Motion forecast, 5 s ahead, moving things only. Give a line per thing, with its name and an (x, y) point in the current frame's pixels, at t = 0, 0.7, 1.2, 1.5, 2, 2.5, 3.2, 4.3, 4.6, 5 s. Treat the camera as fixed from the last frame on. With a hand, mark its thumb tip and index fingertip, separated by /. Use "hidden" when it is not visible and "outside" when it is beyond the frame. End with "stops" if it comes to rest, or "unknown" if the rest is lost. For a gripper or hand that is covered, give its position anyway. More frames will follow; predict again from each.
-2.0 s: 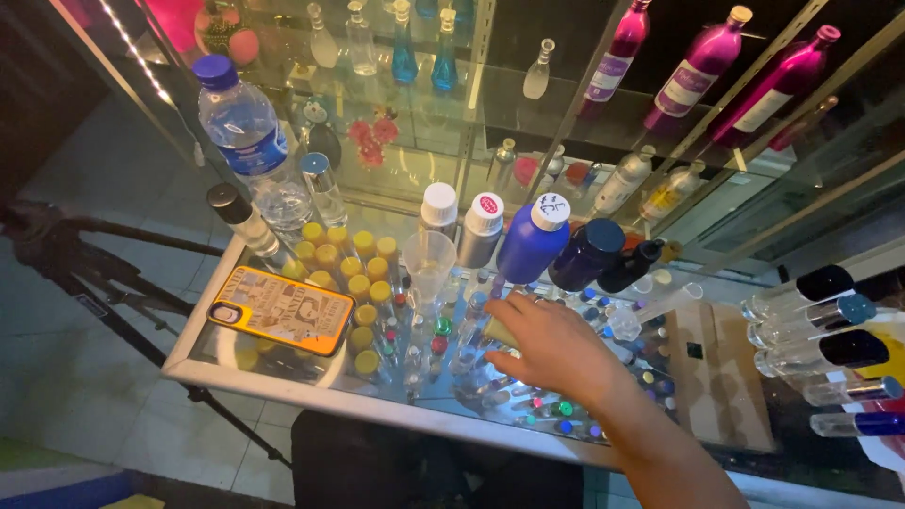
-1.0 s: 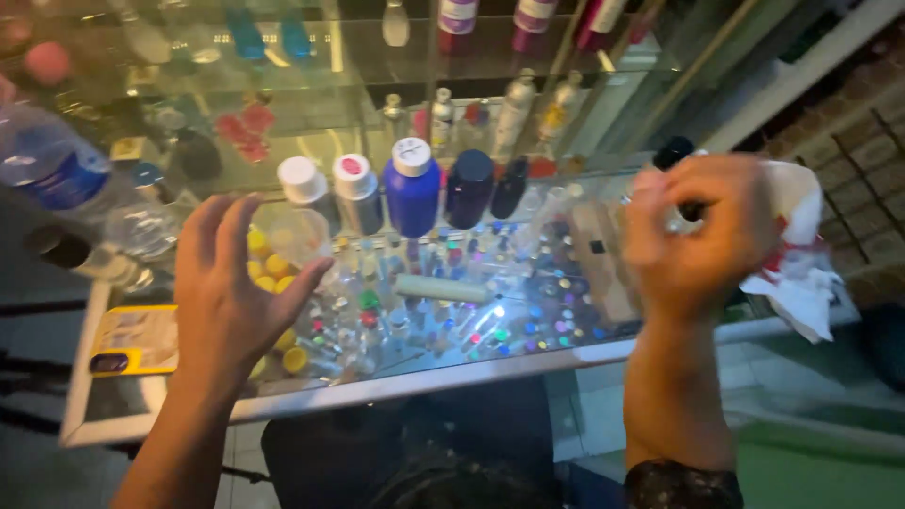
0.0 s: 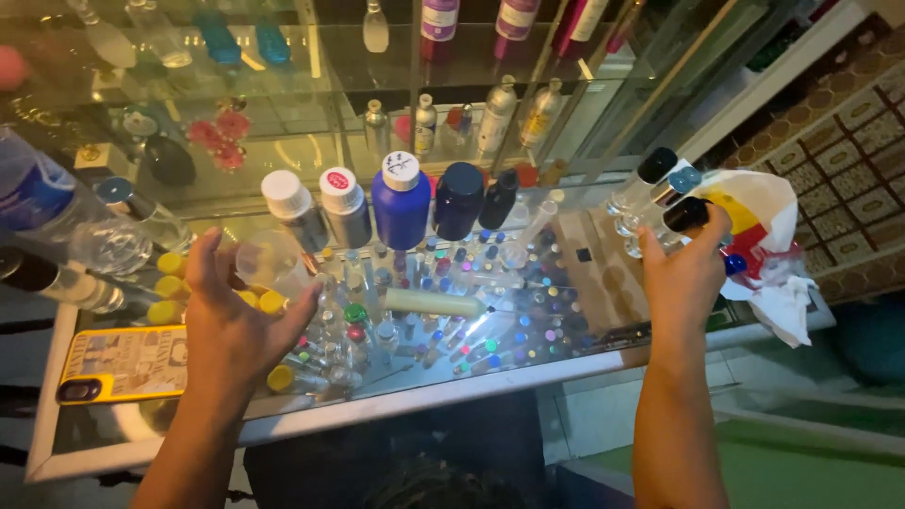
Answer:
clear glass perfume bottle: (651, 236) (657, 307) (410, 385) (346, 340) (349, 338) (376, 351) (368, 329) (360, 335) (377, 349) (373, 362)
black perfume bottle cap: (686, 213) (736, 322) (453, 390) (353, 315) (343, 311) (391, 332) (412, 259) (438, 263) stops
silver spray pump: hidden hidden hidden hidden hidden hidden (374, 312) (359, 319) (385, 338) (374, 352)
pale green tube: (434, 303) (434, 303) (434, 303) (421, 306) (455, 306) (457, 307) stops
left hand: (310, 283)/(213, 236) (439, 369)/(402, 300) (419, 398)/(416, 357) (364, 355)/(354, 326) (360, 352)/(351, 323) (390, 364)/(381, 314) (379, 349)/(352, 309) (368, 350)/(347, 314) (393, 366)/(374, 327) (386, 377)/(388, 345)
right hand: (642, 235)/(707, 205) (667, 314)/(749, 303) (427, 423)/(452, 342) (436, 323)/(441, 294) (471, 321)/(474, 296) (415, 366)/(400, 323) (392, 269)/(386, 256) (431, 274)/(431, 246) (374, 351)/(370, 328) (377, 358)/(376, 355)

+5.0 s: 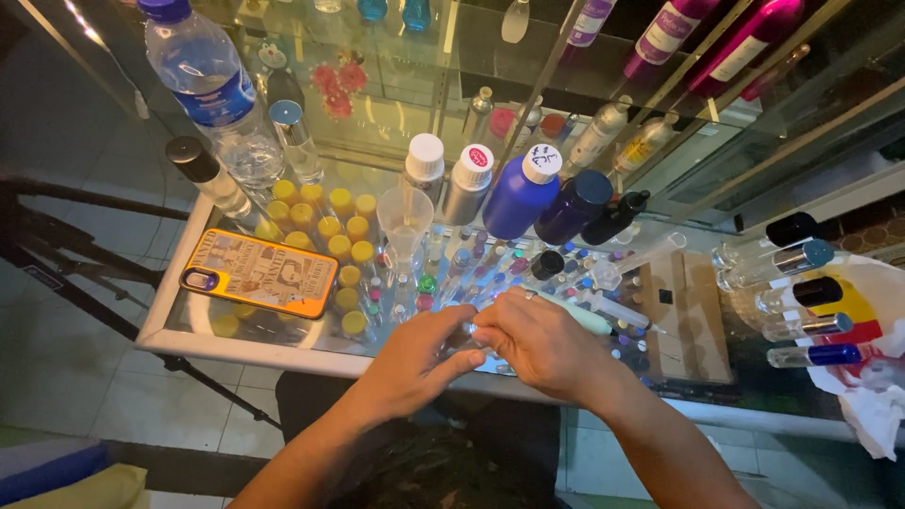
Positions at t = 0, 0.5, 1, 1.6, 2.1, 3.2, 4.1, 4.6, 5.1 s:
clear glass perfume bottle: (458, 338) (462, 336) (459, 333) (458, 323) (458, 322) (416, 303) (395, 314) (404, 312) (476, 277)
silver spray pump: (474, 329) (476, 328) (493, 319) (541, 302) (574, 290) hidden hidden hidden hidden
translucent plastic measuring cup: (406, 218) (406, 218) (406, 218) (406, 218) (406, 218) (406, 218) (451, 220) (656, 249) (593, 356)
left hand: (483, 356)/(483, 326) (485, 355)/(485, 331) (482, 351)/(481, 320) (475, 345)/(467, 313) (470, 345)/(466, 309) (429, 318)/(427, 293) (419, 321)/(413, 305) (413, 324)/(413, 300) (486, 299)/(484, 256)
right hand: (478, 335)/(474, 332) (483, 339)/(481, 329) (488, 330)/(479, 309) (572, 291)/(559, 275) (565, 299)/(572, 287) (473, 269)/(437, 231) (420, 252)/(443, 201) (597, 280)/(623, 221) (551, 371)/(582, 335)

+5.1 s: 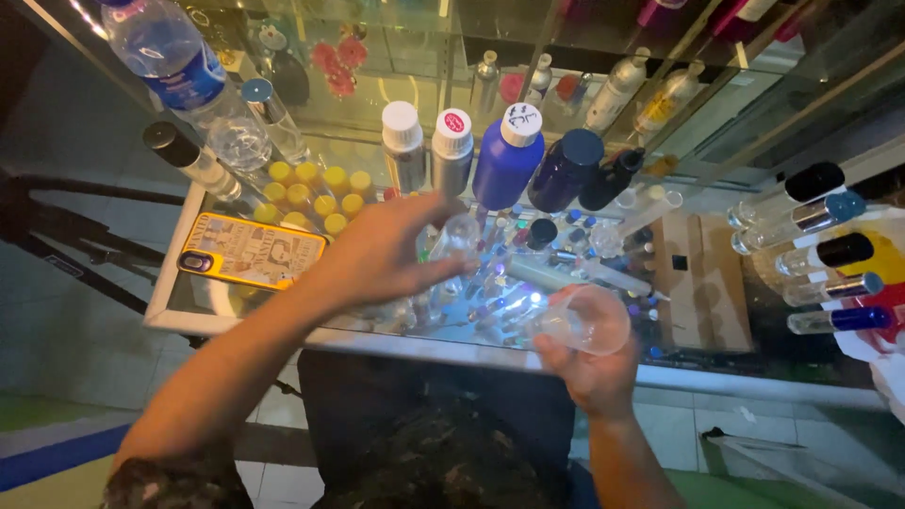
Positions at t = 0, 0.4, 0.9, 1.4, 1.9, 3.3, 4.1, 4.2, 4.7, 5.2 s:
clear glass perfume bottle: (455, 243) (472, 229) (462, 230) (466, 232) (465, 231) stops
translucent plastic measuring cup: (584, 321) (560, 325) (558, 317) (557, 314) (557, 311) (553, 310) (552, 311) (551, 311) (550, 310) (548, 301)
left hand: (466, 264)/(463, 221) (480, 253)/(482, 209) (470, 256)/(476, 211) (475, 258)/(476, 216) (475, 259)/(482, 211) (481, 248)/(480, 212) (479, 240)/(475, 221) (478, 240)/(474, 221) (478, 250)/(479, 221) (480, 249)/(479, 220)
right hand: (542, 338)/(575, 300) (513, 334)/(546, 306) (519, 337)/(548, 297) (518, 328)/(551, 293) (517, 326)/(545, 290) (514, 326)/(544, 290) (514, 325)/(542, 291) (513, 326)/(540, 293) (511, 326)/(540, 290) (566, 366)/(601, 316)

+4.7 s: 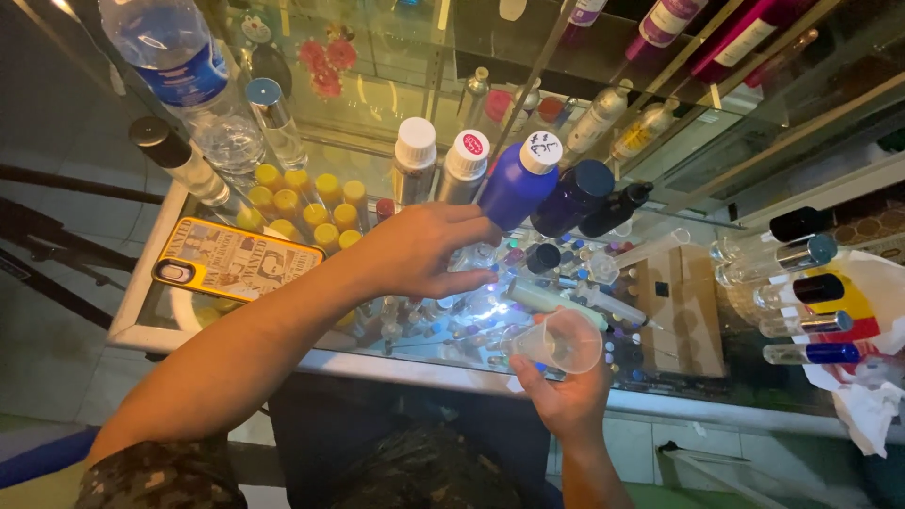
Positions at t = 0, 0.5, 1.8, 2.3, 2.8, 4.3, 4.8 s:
clear glass perfume bottle: (472, 260) (477, 260) (476, 262) (483, 262) (493, 261) (481, 259) (478, 260)
translucent plastic measuring cup: (563, 342) (568, 337) (568, 337) (568, 337) (568, 337) (561, 336) (609, 235)
left hand: (493, 279)/(494, 248) (495, 278)/(494, 247) (494, 280)/(498, 248) (487, 338)/(499, 263) (502, 390)/(518, 358) (489, 263)/(507, 245) (497, 274)/(519, 214)
right hand: (518, 355)/(548, 320) (579, 401)/(612, 350) (685, 265)/(689, 253) (592, 412)/(607, 396) (482, 378)/(508, 372) (516, 349)/(561, 311) (558, 258)/(588, 212)

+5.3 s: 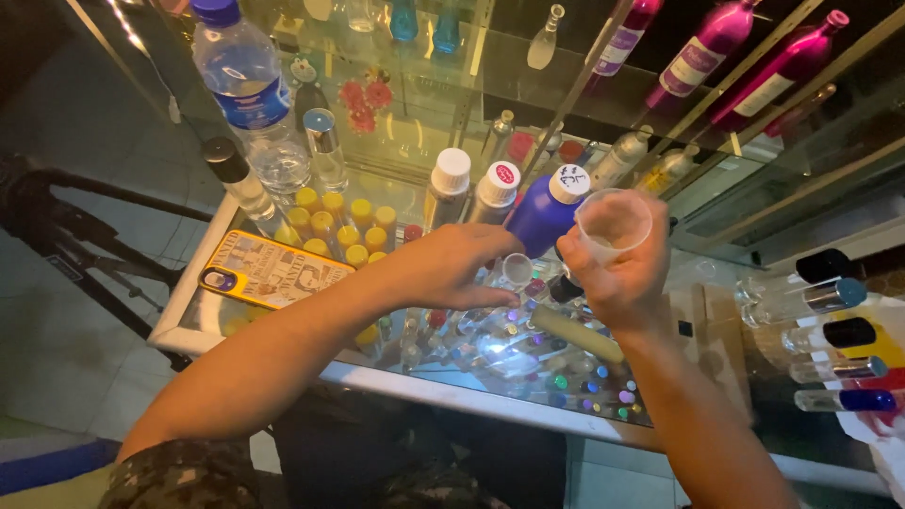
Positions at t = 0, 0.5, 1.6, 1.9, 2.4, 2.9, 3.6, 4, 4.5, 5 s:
clear glass perfume bottle: (496, 277) (502, 275) (500, 277) (499, 275) (499, 265) stops
translucent plastic measuring cup: (611, 226) (575, 250) (577, 251) (578, 251) (575, 256) (571, 252) stops
left hand: (519, 305)/(517, 261) (516, 300)/(513, 265) (514, 297)/(518, 264) (515, 297)/(524, 258) (521, 292)/(525, 248) (519, 288)/(525, 249) (510, 274)/(522, 248) (513, 293)/(529, 241) stops
right hand: (563, 233)/(600, 204) (543, 258)/(582, 223) (544, 256)/(590, 226) (546, 255)/(589, 223) (544, 261)/(582, 232) (541, 259)/(581, 229) (540, 261)/(580, 220) stops

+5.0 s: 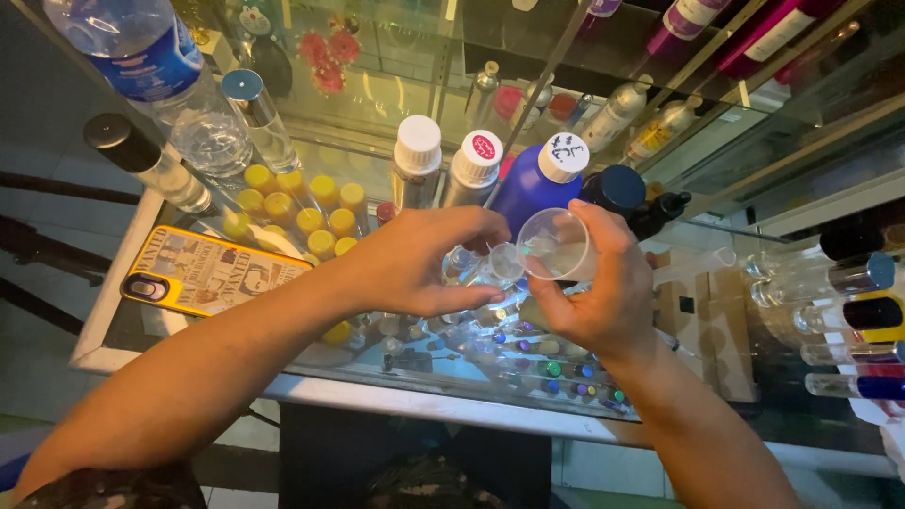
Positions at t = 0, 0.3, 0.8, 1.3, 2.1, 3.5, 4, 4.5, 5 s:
left hand: (498, 296)/(507, 235) (498, 298)/(511, 237) (499, 294)/(500, 249) (498, 281)/(487, 277) (490, 269)/(487, 274) stops
right hand: (527, 254)/(574, 203) (525, 255)/(573, 205) (524, 253)/(569, 208) (523, 251)/(571, 210) (520, 251)/(570, 211) (517, 247)/(570, 217) (520, 252)/(567, 221) (521, 251)/(562, 220) (523, 248)/(557, 217)

